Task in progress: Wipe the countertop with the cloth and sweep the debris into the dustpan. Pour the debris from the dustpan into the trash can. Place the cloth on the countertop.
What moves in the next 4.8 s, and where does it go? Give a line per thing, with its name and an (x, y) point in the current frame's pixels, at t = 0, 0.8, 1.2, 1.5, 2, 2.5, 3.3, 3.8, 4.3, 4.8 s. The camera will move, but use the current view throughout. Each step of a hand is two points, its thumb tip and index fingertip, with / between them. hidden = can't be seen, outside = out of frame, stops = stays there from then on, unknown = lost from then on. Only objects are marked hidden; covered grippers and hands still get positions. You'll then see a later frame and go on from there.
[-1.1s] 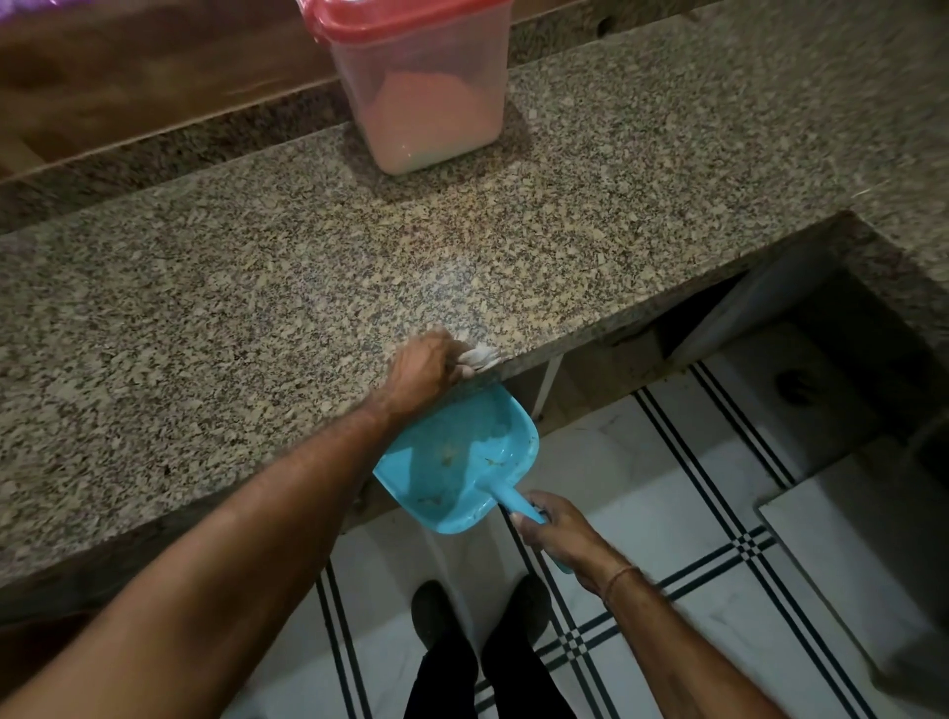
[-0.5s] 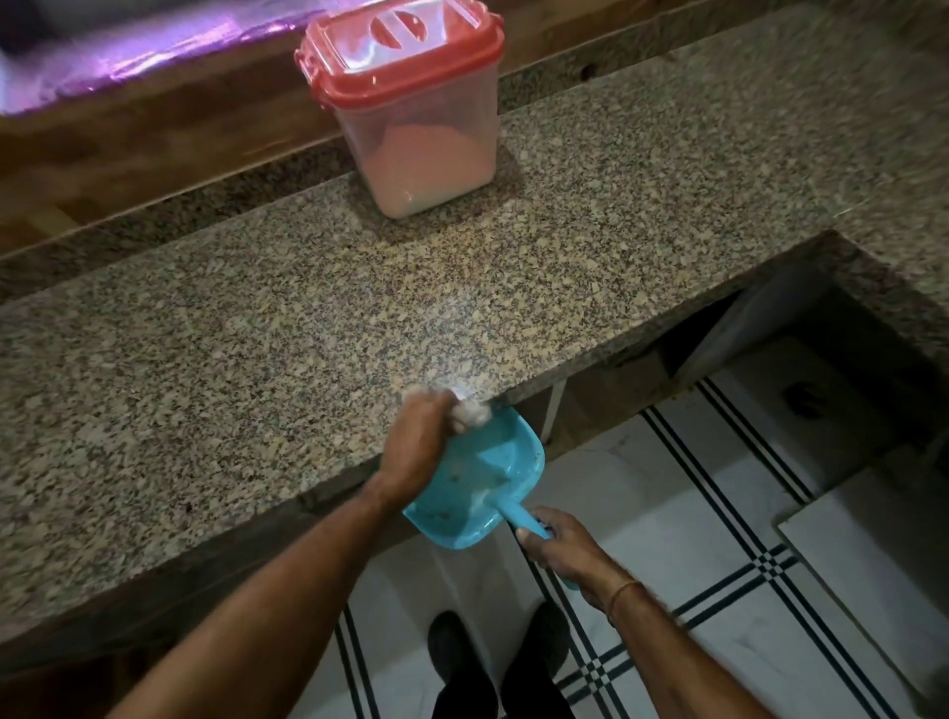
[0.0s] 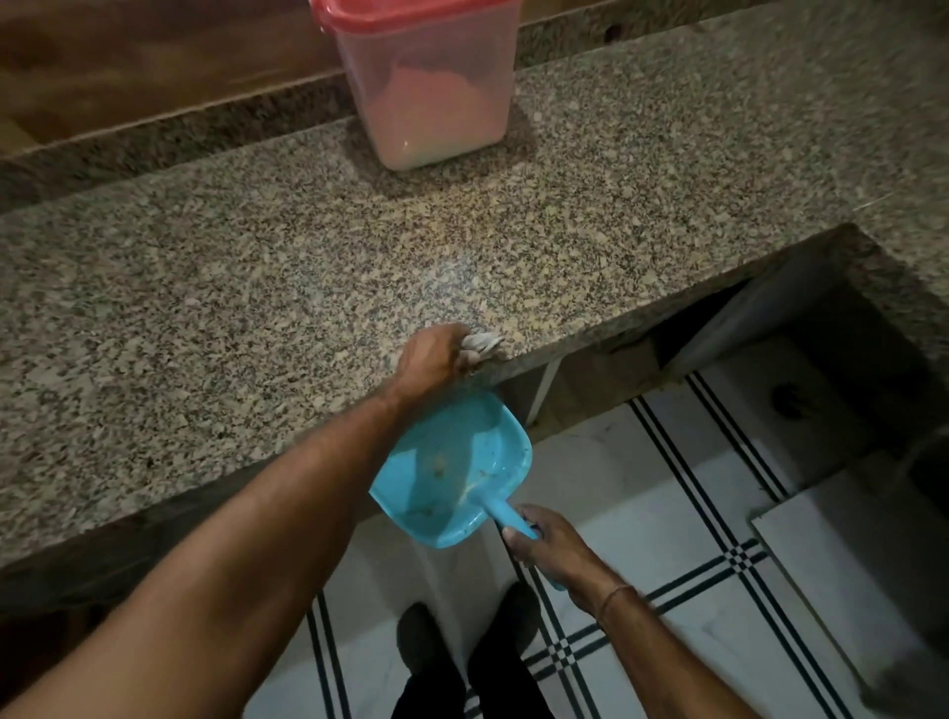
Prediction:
crumpled off-white cloth: (477, 345) (201, 594) outside outside outside outside outside outside outside outside
blue plastic dustpan: (454, 470) (352, 541) outside outside outside outside outside stops
left hand: (471, 348)/(462, 353) (212, 608)/(202, 611) outside outside outside outside outside outside outside outside
right hand: (506, 530)/(505, 528) (354, 686)/(358, 683) outside outside outside outside outside outside outside outside

